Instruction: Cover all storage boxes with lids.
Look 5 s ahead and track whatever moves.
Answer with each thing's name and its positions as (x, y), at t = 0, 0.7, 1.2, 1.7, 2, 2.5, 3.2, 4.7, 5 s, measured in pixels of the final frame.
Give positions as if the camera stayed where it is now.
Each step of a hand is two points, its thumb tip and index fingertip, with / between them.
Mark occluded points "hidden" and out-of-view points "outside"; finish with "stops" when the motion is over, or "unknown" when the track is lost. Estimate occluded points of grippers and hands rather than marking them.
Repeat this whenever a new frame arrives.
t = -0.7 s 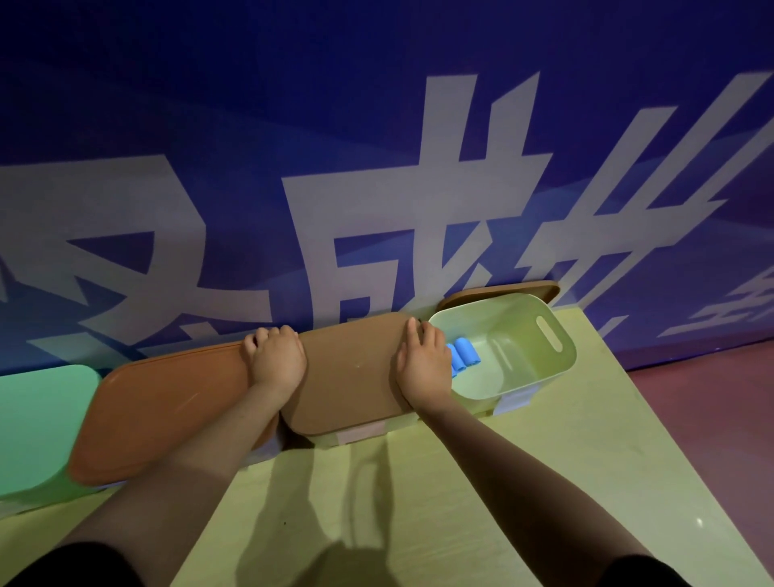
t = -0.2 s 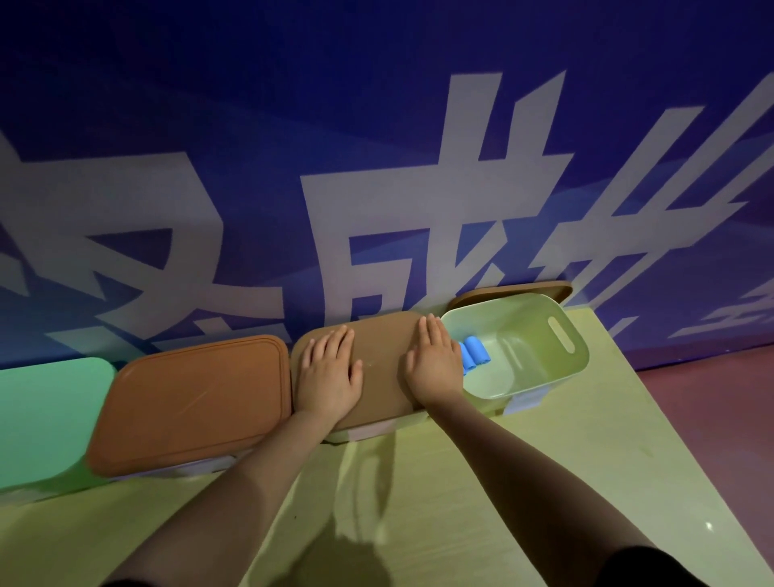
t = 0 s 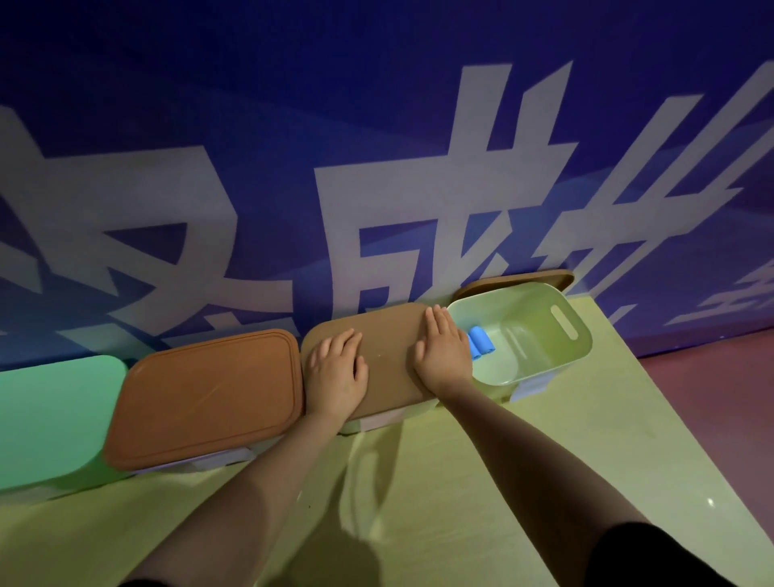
brown plastic lid: (516, 281) (516, 281) (516, 281) (505, 283) (518, 281) (537, 295) (517, 335) (518, 341) (522, 342)
light green storage box with blue rolls: (519, 340) (519, 340) (515, 348) (554, 398) stops
left hand: (359, 358)/(357, 335) (360, 370)/(357, 341) (448, 319)/(442, 317) (466, 294)/(448, 294) (455, 287)/(458, 290) (469, 287)/(467, 298) (474, 357)/(440, 336) (477, 301)/(471, 297) (454, 313)/(448, 307)
right hand: (422, 338)/(431, 307) (419, 339)/(431, 312) (539, 300)/(531, 290) (561, 269)/(551, 285) (571, 259)/(562, 277) (613, 273)/(620, 283) (570, 323)/(566, 303) (590, 325)/(578, 319) (600, 321)/(577, 327)

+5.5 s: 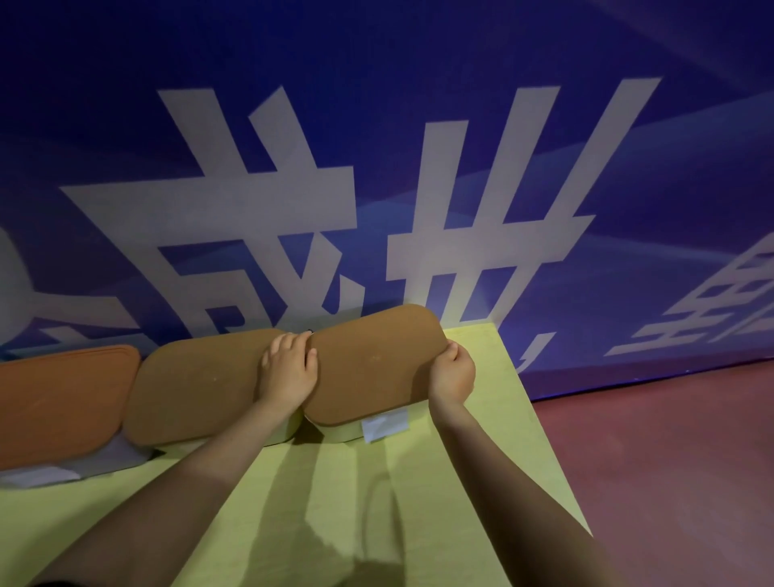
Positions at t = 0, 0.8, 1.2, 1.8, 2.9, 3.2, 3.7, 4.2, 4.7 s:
brown plastic lid: (375, 363) (379, 363) (379, 369) (379, 375) (385, 381) (398, 382) (396, 387) (397, 378) (379, 365)
light green storage box with blue rolls: (371, 425) (371, 425) (371, 425) (371, 425) (387, 448) (396, 449) (396, 455) (395, 443) (378, 426)
left hand: (312, 346)/(306, 331) (318, 330)/(315, 326) (319, 332)/(320, 325) (325, 335)/(322, 342) (320, 377)/(311, 371) (326, 369)/(334, 386) (319, 381)/(326, 384) (354, 359)/(344, 330) (338, 346)/(328, 320)
right hand: (455, 346)/(435, 347) (446, 354)/(451, 347) (449, 356)/(454, 347) (452, 357)/(451, 351) (449, 365)/(463, 353) (462, 378)/(471, 369) (458, 385)/(481, 368) (454, 375)/(472, 359) (433, 360)/(452, 345)

